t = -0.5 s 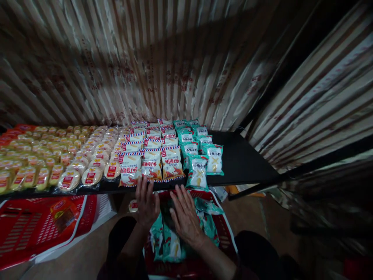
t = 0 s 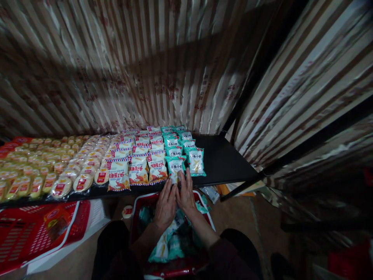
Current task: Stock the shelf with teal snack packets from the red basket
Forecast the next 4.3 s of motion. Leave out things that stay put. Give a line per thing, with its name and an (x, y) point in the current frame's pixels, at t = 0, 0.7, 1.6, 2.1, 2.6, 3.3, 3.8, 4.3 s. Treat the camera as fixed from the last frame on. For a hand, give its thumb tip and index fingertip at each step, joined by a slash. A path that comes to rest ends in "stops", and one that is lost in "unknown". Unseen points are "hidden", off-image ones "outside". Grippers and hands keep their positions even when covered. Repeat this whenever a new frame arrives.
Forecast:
pile of teal snack packets: (172, 237) (172, 237) (170, 228) (170, 231) (170, 231) (172, 236) (173, 237) (176, 243)
left hand: (173, 197)/(176, 183) (178, 191)/(181, 178) (156, 214)/(157, 202) (163, 225)/(163, 212) (157, 223)/(158, 208) (162, 226)/(161, 222) (162, 229)/(166, 227) (168, 226)/(169, 211)
right hand: (177, 184)/(181, 170) (181, 183)/(180, 169) (182, 202)/(181, 199) (175, 225)/(176, 215) (177, 219)/(178, 207) (175, 213)/(168, 208) unknown

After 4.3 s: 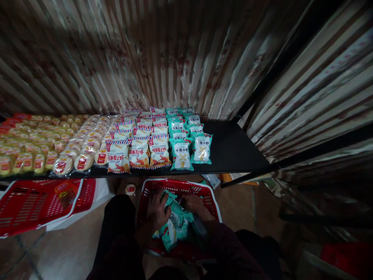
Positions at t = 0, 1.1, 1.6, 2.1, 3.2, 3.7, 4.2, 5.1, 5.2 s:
white and orange snack packet: hidden hidden (177, 199) (174, 201) (172, 199) (171, 204) (168, 206) (160, 204) (159, 204)
pile of teal snack packets: (175, 222) (178, 252) outside stops
left hand: (168, 209)/(170, 195) (169, 218)/(172, 208) (168, 205)/(167, 195) unknown

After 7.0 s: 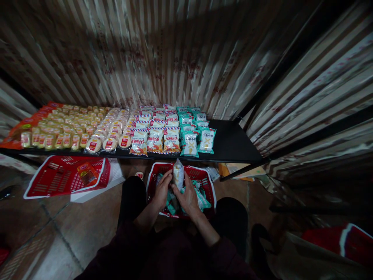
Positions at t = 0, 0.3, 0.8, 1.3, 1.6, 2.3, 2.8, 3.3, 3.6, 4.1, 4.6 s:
white and orange snack packet: (178, 174) (182, 171) (177, 161) (174, 148) (173, 146) (173, 145) (173, 143) stops
left hand: (172, 175)/(174, 170) (174, 179)/(176, 172) (172, 175)/(170, 160) (168, 159)/(169, 149) (167, 155)/(169, 146) (167, 154)/(169, 145) (167, 151)/(170, 142) stops
right hand: (174, 184)/(182, 171) (181, 179)/(184, 170) (179, 166)/(180, 159) (172, 159)/(179, 147) (173, 156)/(177, 145) (172, 155)/(174, 143) (171, 151)/(174, 140) (173, 150)/(174, 138) stops

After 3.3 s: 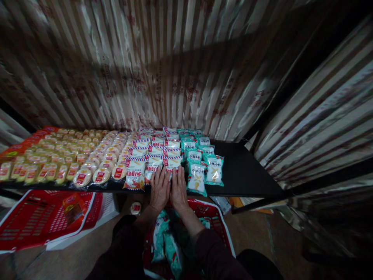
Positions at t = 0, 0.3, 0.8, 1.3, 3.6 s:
pile of teal snack packets: (175, 243) (175, 243) (175, 243) (175, 243) (183, 246)
left hand: (167, 182)/(170, 172) (168, 181)/(170, 170) (169, 180)/(171, 170) (169, 182)/(170, 170) (178, 220)/(177, 215)
right hand: (174, 182)/(175, 170) (175, 181)/(176, 169) (175, 180)/(177, 168) (175, 181)/(178, 170) (179, 210)/(178, 214)

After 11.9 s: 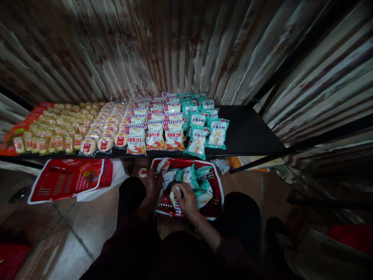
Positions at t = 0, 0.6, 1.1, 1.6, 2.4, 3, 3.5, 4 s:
white and orange snack packet: (177, 200) (171, 201) (169, 192) (173, 196) (182, 190) (180, 194) (177, 188) (178, 187)
white and orange snack packet: (163, 166) (161, 176) hidden hidden hidden hidden hidden hidden
left hand: (159, 173)/(157, 169) (171, 194)/(169, 182) (165, 180)/(161, 175) (168, 178)/(169, 175) (171, 186)/(168, 181) unknown
right hand: (175, 189)/(173, 189) (180, 196)/(176, 195) (176, 183)/(174, 179) (176, 192)/(177, 178) (191, 181)/(188, 178) (187, 173)/(185, 179) (188, 171)/(186, 171) (185, 180)/(185, 182)

